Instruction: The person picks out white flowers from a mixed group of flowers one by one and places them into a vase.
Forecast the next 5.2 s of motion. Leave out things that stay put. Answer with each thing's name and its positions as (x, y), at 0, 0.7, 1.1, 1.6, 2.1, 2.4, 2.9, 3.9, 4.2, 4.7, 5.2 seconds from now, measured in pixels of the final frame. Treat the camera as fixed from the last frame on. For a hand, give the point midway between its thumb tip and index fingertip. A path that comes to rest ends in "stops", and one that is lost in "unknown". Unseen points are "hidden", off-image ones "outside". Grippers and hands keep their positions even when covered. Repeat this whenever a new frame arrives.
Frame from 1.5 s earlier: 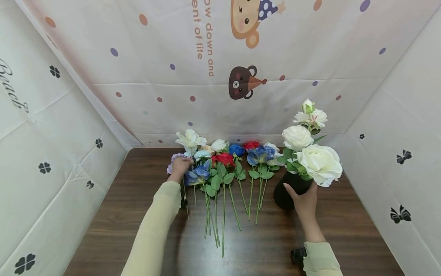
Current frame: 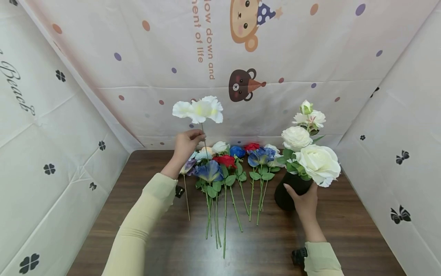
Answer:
white iris with yellow streaks: (199, 112) (238, 117) (249, 119) (255, 122) (272, 134) (288, 140) (286, 150) (288, 154) stops
left hand: (206, 135) (255, 144) (269, 147) (275, 146) (290, 159) (295, 159) (298, 160) (296, 165) (291, 166) (267, 162) (268, 178)

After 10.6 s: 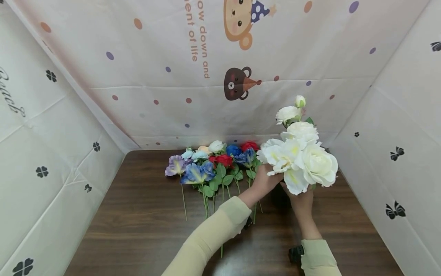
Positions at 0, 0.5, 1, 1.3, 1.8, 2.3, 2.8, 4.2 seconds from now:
white rose with leafy stem: (216, 146) (216, 146) (216, 146) (216, 146) (214, 151) (214, 150) (214, 150) (218, 132)
left hand: (289, 167) (289, 175) (239, 174) (230, 175) (222, 180) (226, 183) (229, 184) (231, 167)

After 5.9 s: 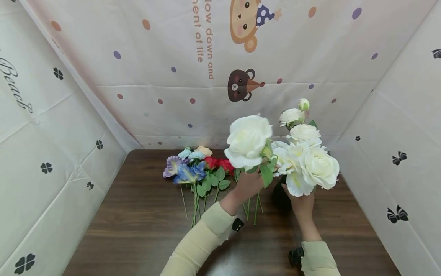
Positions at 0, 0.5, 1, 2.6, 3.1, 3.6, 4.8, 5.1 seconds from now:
white rose with leafy stem: hidden hidden (229, 155) hidden hidden hidden (260, 130) (262, 129)

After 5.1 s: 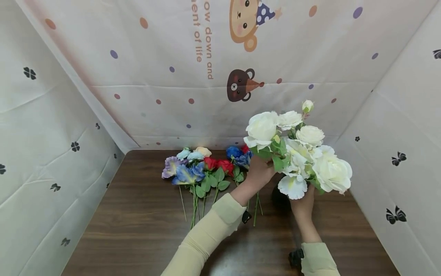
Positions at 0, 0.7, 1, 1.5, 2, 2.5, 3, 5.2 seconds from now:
white rose with leafy stem: (262, 130) (272, 128) (274, 128) (272, 128) (281, 133) stops
left hand: (284, 159) (281, 168) (288, 165) (290, 163) (289, 168) (287, 167) (246, 168) unknown

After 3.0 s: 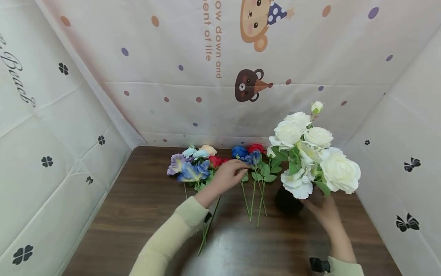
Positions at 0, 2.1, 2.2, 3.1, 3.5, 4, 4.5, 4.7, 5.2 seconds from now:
white rose with leafy stem: (271, 152) hidden (268, 151) (243, 119) (219, 111) (221, 119) (243, 129) (256, 128) (242, 125)
right hand: (320, 188) (308, 178) (308, 178) (309, 178) (309, 178) (309, 178) (304, 175) stops

